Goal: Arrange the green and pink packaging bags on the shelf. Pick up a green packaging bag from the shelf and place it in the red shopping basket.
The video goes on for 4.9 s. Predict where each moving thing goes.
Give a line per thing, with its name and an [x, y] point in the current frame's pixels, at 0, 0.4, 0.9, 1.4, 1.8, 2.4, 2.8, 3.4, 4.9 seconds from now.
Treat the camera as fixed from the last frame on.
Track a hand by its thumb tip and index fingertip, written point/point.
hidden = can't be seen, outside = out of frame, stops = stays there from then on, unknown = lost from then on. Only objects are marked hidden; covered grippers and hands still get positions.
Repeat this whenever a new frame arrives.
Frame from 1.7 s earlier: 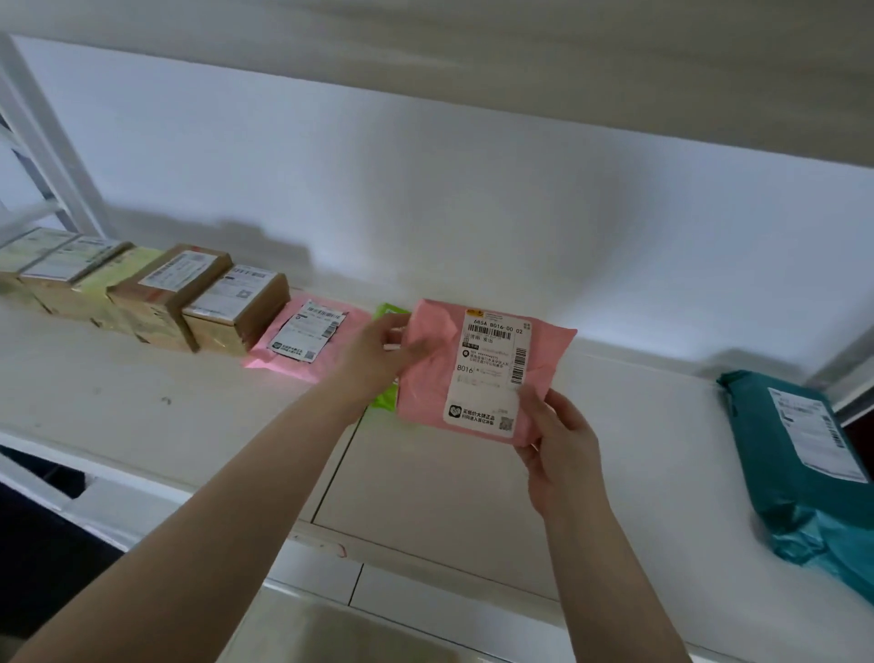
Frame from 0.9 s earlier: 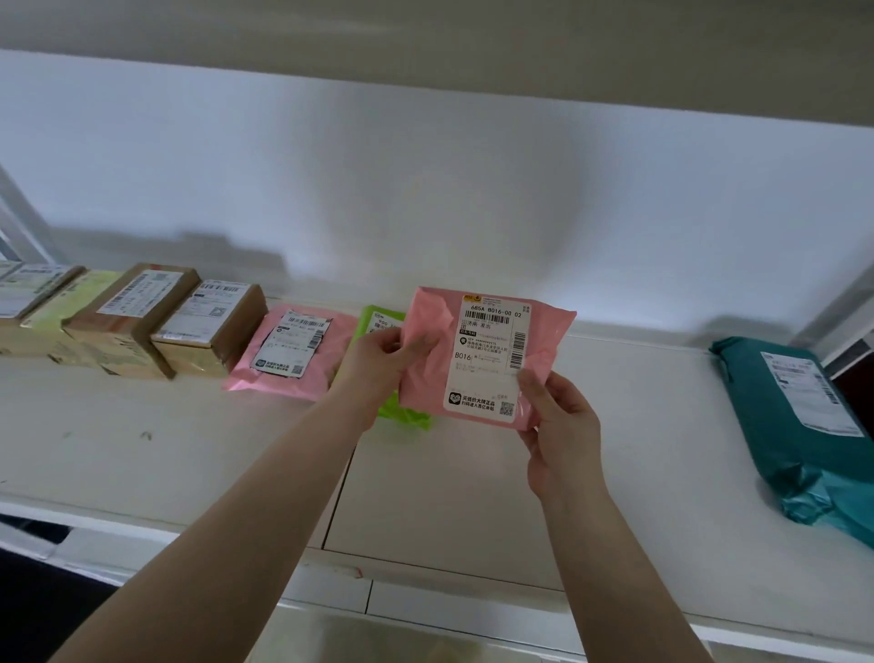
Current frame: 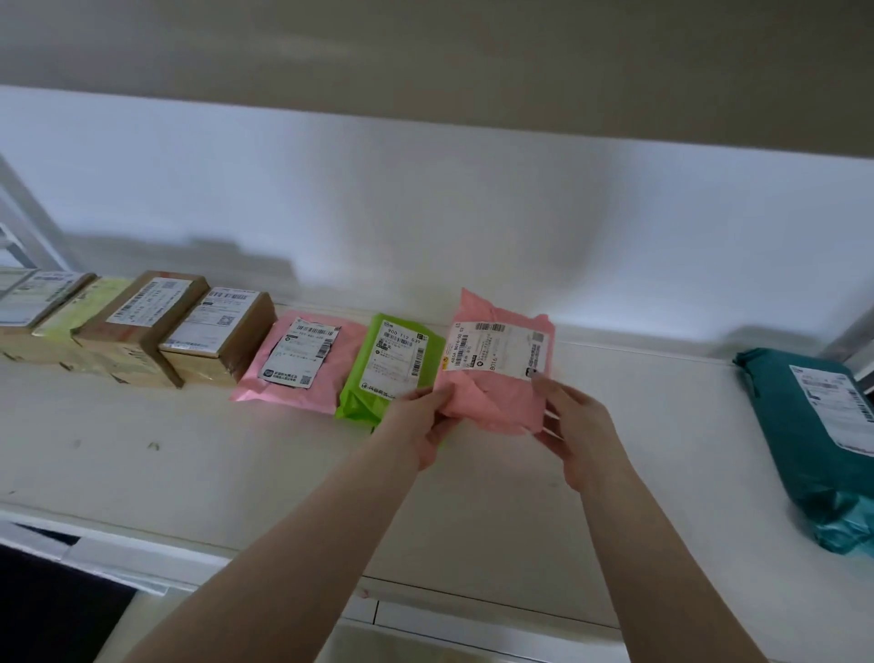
dark teal-green mailer bag: [817, 440] [817, 440] [817, 440] [817, 440] [817, 440] [826, 455] [740, 444] [607, 451] outside
left hand: [455, 392]/[455, 391] [461, 405]/[478, 439] [472, 394]/[509, 450] [549, 405]/[579, 453] [742, 420]/[735, 450] [834, 437]/[797, 460] [733, 438]/[706, 446] [564, 482]/[558, 446] unknown
right hand: [533, 377]/[531, 378] [520, 393]/[526, 386] [521, 388]/[521, 391] [579, 392]/[575, 400] [869, 408]/outside [838, 460]/[862, 479] [764, 470]/[805, 460] [644, 494]/[674, 472] unknown

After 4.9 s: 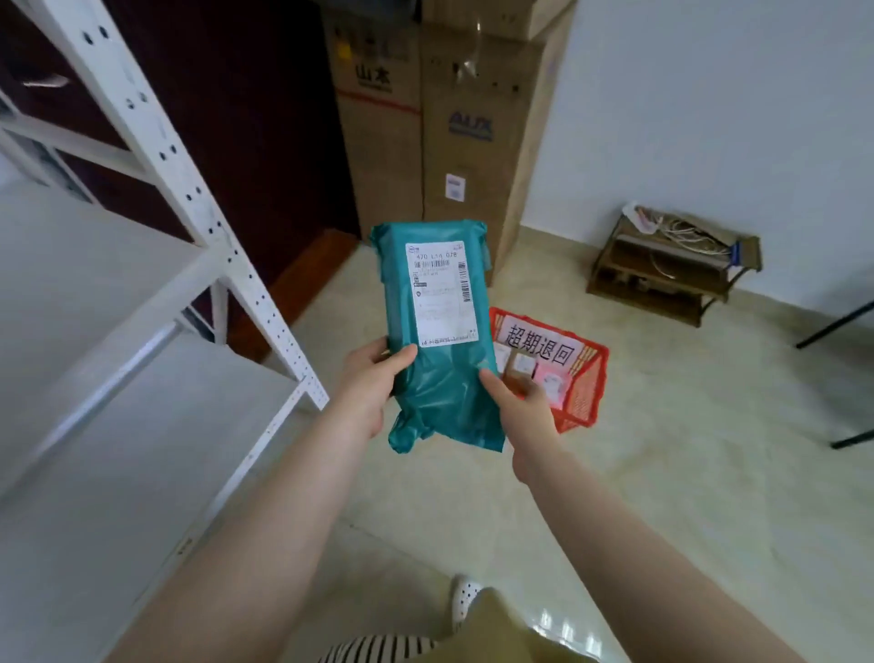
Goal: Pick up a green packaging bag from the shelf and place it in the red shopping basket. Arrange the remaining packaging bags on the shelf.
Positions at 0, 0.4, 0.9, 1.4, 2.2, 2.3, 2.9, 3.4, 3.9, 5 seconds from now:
dark teal-green mailer bag: [438, 331] [569, 319] [601, 303] [603, 332] [554, 402] [553, 405] [554, 415] stops
left hand: [416, 349]/[414, 333] [553, 332]/[552, 321] [591, 295]/[580, 309] [596, 316]/[592, 312] [548, 387]/[542, 390] [546, 391]/[539, 394] [548, 358]/[546, 360] [493, 297]/[490, 289] [374, 391]/[365, 384] [314, 368]/[307, 357]
right hand: [481, 365]/[501, 370] [594, 346]/[589, 343] [618, 303]/[617, 313] [620, 328]/[618, 338] [568, 398]/[575, 403] [566, 401]/[573, 405] [571, 360]/[567, 366] [530, 280]/[524, 280] [409, 339]/[404, 341] [337, 350]/[332, 353]

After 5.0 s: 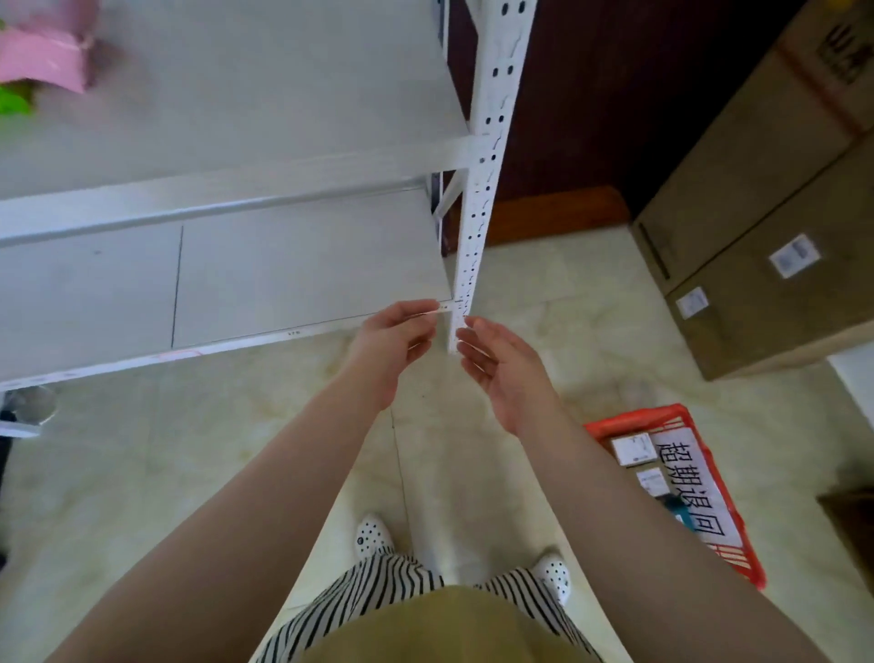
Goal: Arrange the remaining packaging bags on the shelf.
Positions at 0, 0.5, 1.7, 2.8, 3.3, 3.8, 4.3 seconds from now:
pink mailer bag with white label: [48, 48] [48, 48] [48, 48] [32, 27] stops
lime green mailer bag: [14, 98] [14, 98] [14, 98] outside outside outside outside
left hand: [436, 321]/[439, 306] [277, 250]/[271, 231] outside outside outside outside outside
right hand: [473, 324]/[466, 322] [358, 214]/[353, 213] outside [17, 30]/[59, 24] [33, 36]/[73, 33] [30, 34]/[72, 36] outside/[111, 39]

